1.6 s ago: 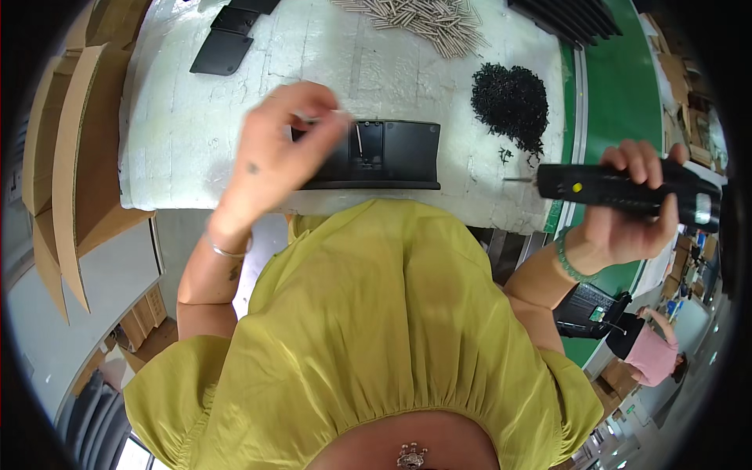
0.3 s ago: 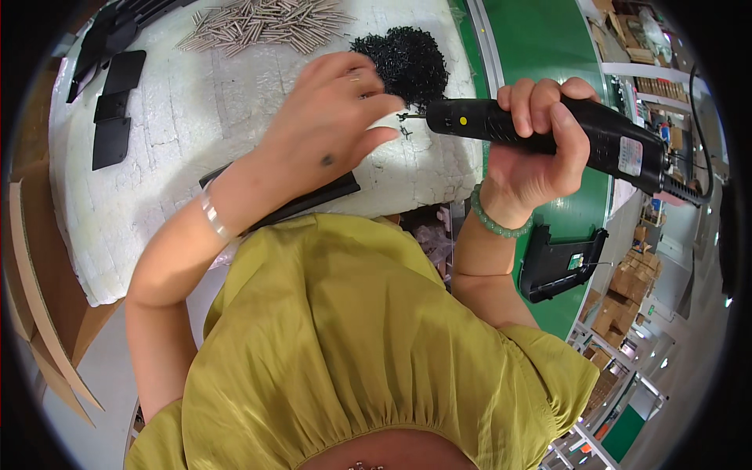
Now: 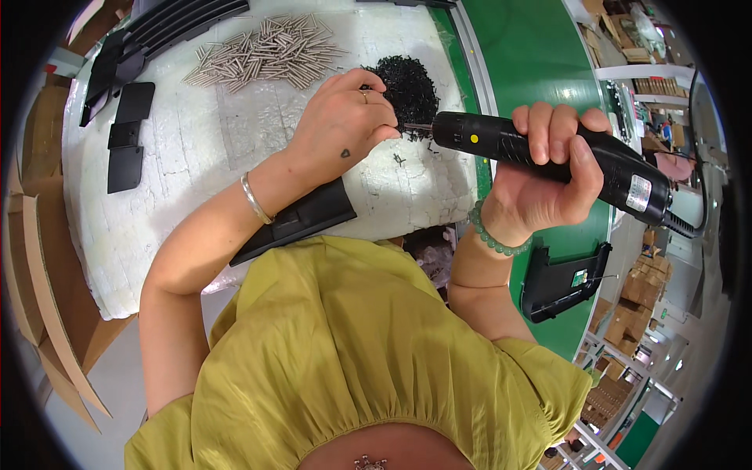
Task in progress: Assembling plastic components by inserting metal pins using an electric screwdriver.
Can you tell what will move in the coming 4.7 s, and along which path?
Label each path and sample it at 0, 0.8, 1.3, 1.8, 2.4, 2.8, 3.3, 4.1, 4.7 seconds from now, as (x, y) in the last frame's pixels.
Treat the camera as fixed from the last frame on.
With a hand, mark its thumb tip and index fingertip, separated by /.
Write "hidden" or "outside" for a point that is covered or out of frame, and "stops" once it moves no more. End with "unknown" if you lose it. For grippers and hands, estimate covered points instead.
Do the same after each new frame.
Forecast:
black electric screwdriver: (552, 153) (555, 188) (525, 214) (525, 166) (458, 169) (333, 223) (317, 209) (258, 213) (400, 67)
black plastic panel assembly: (294, 221) (294, 221) (294, 221) (294, 221) (294, 221) (301, 209) (300, 210) (299, 212) (307, 236)
left hand: (395, 136)/(389, 124) (362, 105)/(374, 111) (344, 90)/(358, 119) (318, 95)/(312, 88) (260, 116)/(260, 111) (268, 202)/(265, 192) (272, 198)/(268, 189) (277, 202)/(274, 197) (269, 273)/(278, 239)
right hand: (579, 148)/(592, 111) (617, 233)/(662, 185) (596, 298)/(650, 257) (599, 216)/(638, 168) (538, 207)/(576, 129) (362, 271)/(356, 200) (337, 246)/(318, 177) (248, 247)/(253, 188) (369, 56)/(381, 21)

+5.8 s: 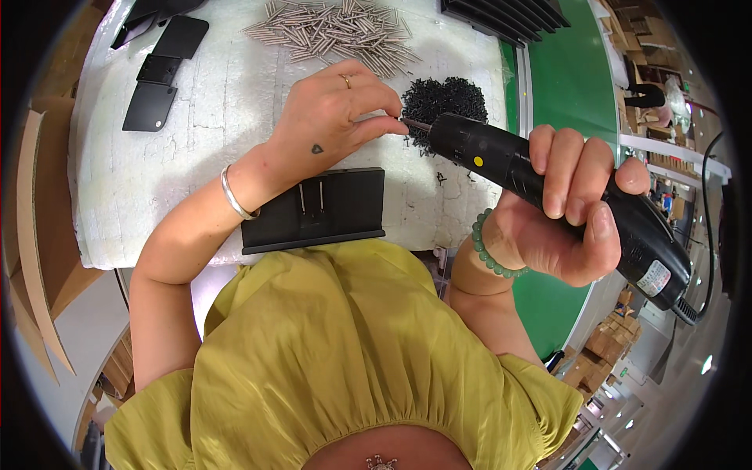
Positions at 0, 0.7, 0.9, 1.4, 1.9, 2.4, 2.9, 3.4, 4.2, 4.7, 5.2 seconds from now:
black electric screwdriver: (558, 192) (545, 218) (537, 226) (552, 189) (569, 199) (581, 199) (584, 227) (580, 220) (570, 211) (572, 219) (470, 202)
black plastic panel assembly: (314, 210) (314, 210) (314, 210) (219, 217) (118, 208) stops
notched black plastic flap: (161, 70) (161, 70) (161, 70) (161, 70) (167, 70) (282, 162) (278, 168) (278, 168) (319, 194) (307, 200) (313, 204)
black plastic panel: hidden hidden hidden outside outside outside outside (136, 30) (319, 172) (307, 174) (309, 179)
left hand: (399, 130)/(390, 113) (392, 145)/(392, 131) (383, 156)/(396, 125) (257, 236)/(242, 179) (171, 97)/(141, 85) (259, 195)/(272, 148) outside outside (318, 198)/(333, 148) (349, 64)/(348, 53) (277, 167)/(279, 157)
right hand: (596, 225)/(642, 178) (575, 270)/(622, 231) (566, 283)/(611, 243) (591, 219)/(622, 182) (599, 226)/(626, 188) (599, 206)/(619, 177) (597, 231)/(621, 208) (597, 236)/(623, 200) (597, 233)/(629, 197) (601, 245)/(635, 208) (502, 247)/(542, 179)

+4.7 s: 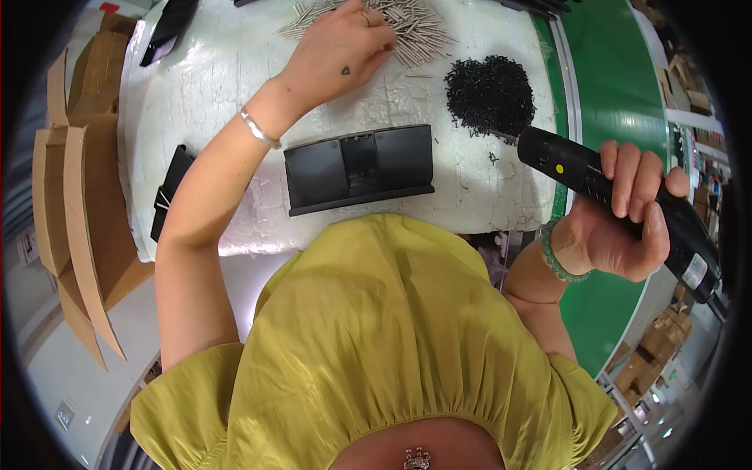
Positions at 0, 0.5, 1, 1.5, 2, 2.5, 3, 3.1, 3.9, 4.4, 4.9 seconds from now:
black electric screwdriver: (619, 192) (506, 169) (429, 152) (467, 145) (481, 175) (455, 199) (419, 169) (414, 164) (395, 141) (340, 165) (339, 149)
notched black plastic flap: (361, 188) (367, 191) (364, 191) (356, 191) (356, 191) (356, 191) (348, 193) stops
black plastic panel: (360, 162) (361, 167) (353, 167) (345, 169) stops
small metal pin: hidden (348, 147) (352, 148) (353, 140) (356, 124) (356, 137) (355, 148) (355, 145) (358, 146) (365, 149) hidden
left hand: (386, 54)/(383, 44) (328, 158)/(330, 148) (335, 161)/(334, 155) (337, 155)/(342, 136) (345, 153)/(344, 139) (327, 148)/(328, 131) (332, 163)/(334, 154) (334, 162)/(335, 153) (340, 162)/(338, 156) (354, 170)/(346, 174) (354, 169)/(347, 170)
right hand: (651, 221)/(680, 177) (541, 215)/(571, 138) (446, 196)/(454, 115) (548, 208)/(579, 120) (566, 266)/(622, 183) (480, 315)/(544, 256) (446, 221)/(458, 136) (438, 213)/(446, 127) (422, 180)/(408, 92) (337, 210)/(343, 147) (336, 177)/(327, 98)

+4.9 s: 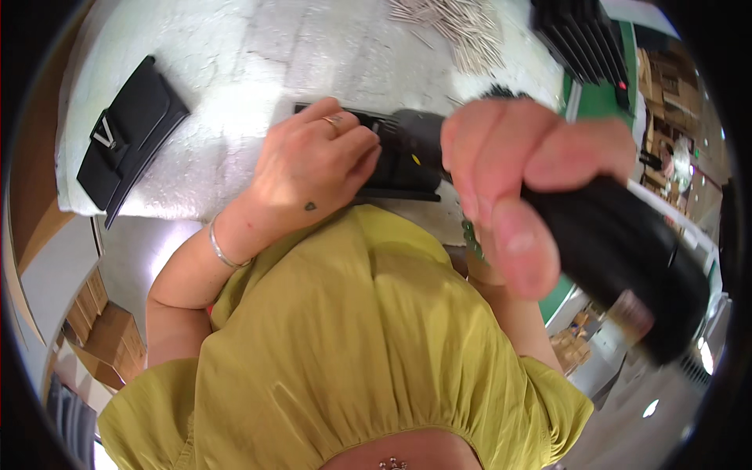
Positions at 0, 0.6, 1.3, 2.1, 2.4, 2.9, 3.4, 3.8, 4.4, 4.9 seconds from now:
black electric screwdriver: (552, 211) (582, 212) (601, 279) (599, 274) (600, 277) (584, 275) (569, 259) (577, 253) (633, 282) (591, 252)
notched black plastic flap: (376, 182) (390, 194) (412, 205) (412, 205) (412, 205) (401, 196) (380, 194) (382, 193) (378, 190) (376, 177)
black plastic panel: (376, 150) (391, 168) (408, 177) (408, 177) (408, 177) (403, 172) (387, 172) (392, 170) stops
left hand: (370, 150)/(364, 150) (353, 204)/(407, 148) (456, 161)/(476, 157) (468, 139)/(485, 118) (450, 91)/(450, 88) (383, 143)/(399, 135) (376, 146)/(384, 141) (384, 155)/(390, 146) (371, 169)/(380, 152) (380, 187)/(405, 151)
right hand: (508, 223)/(571, 152) (584, 205)/(604, 181) (620, 338)/(652, 310) (602, 311)/(635, 287) (607, 307)/(647, 286) (569, 310)/(614, 283) (552, 287)/(599, 251) (541, 275)/(586, 239) (582, 264)/(624, 224) (594, 243)/(613, 226)

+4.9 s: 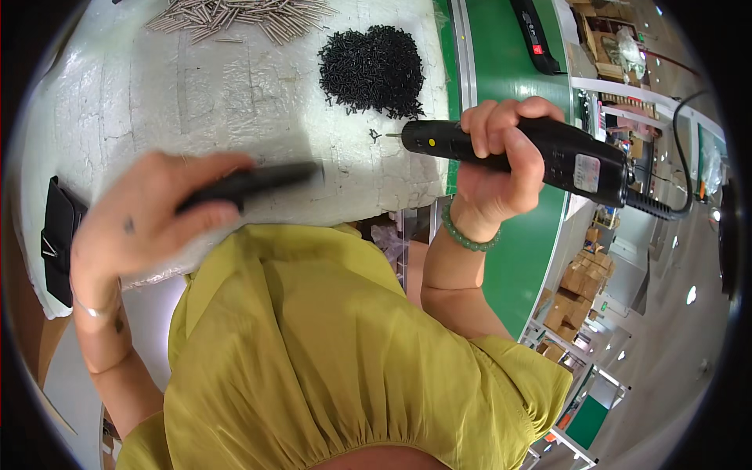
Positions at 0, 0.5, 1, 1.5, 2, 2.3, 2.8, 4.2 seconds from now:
black electric screwdriver: (517, 150) (521, 148) (548, 164) (557, 188) (534, 194) (526, 156) (492, 133) (222, 81)
notched black plastic flap: (244, 188) (235, 166) (235, 166) (235, 166) (235, 166) (235, 166) (235, 166) (242, 171)
black plastic panel: (244, 180) (215, 136) (215, 136) (215, 136) (215, 136) (215, 136) (215, 136) (216, 150)
left hand: (221, 200)/(235, 153) (311, 109)/(327, 86) (382, 109)/(381, 104) (377, 79)/(384, 87) (319, 94)/(356, 102) (221, 43)/(222, 39) (231, 35)/(232, 25) (197, 135)/(190, 136)
right hand: (513, 136)/(531, 102) (507, 135)/(529, 101) (567, 181)/(599, 145) (620, 270)/(649, 227) (619, 303)/(657, 251) (616, 256)/(653, 204) (576, 224)/(624, 155) (254, 126)/outside

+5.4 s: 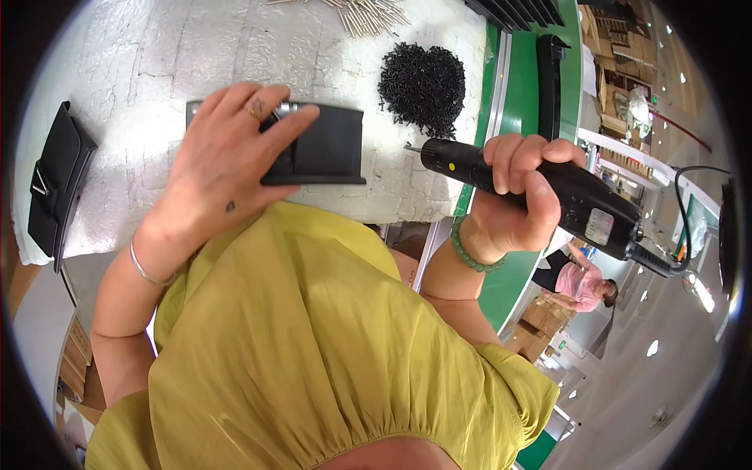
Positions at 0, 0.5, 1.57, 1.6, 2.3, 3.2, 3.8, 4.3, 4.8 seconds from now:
black electric screwdriver: (532, 186) (540, 187) (557, 214) (554, 213) (555, 194) (545, 195) (495, 211) (481, 201) (466, 205)
notched black plastic flap: (282, 168) (297, 183) (297, 183) (297, 183) (297, 183) (297, 183) (303, 187) (304, 187) (309, 190)
black plastic panel: (282, 141) (299, 170) (299, 170) (299, 170) (299, 170) (299, 170) (301, 163) stops
small metal pin: hidden hidden hidden hidden hidden outside (306, 128) stops
left hand: (282, 179)/(312, 108) (336, 170)/(359, 114) (402, 132)/(401, 120) (401, 135)/(400, 123) outside (298, 9)/outside (287, 137)/(291, 129) (293, 136)/(291, 132) (297, 138)/(289, 135)
right hand: (540, 180)/(564, 145) (554, 188)/(578, 160) (588, 266)/(618, 237) (587, 270)/(618, 241) (572, 229)/(604, 192) (565, 228)/(598, 189) (501, 264)/(551, 214) (474, 251)/(536, 192) (400, 260)/(468, 199)

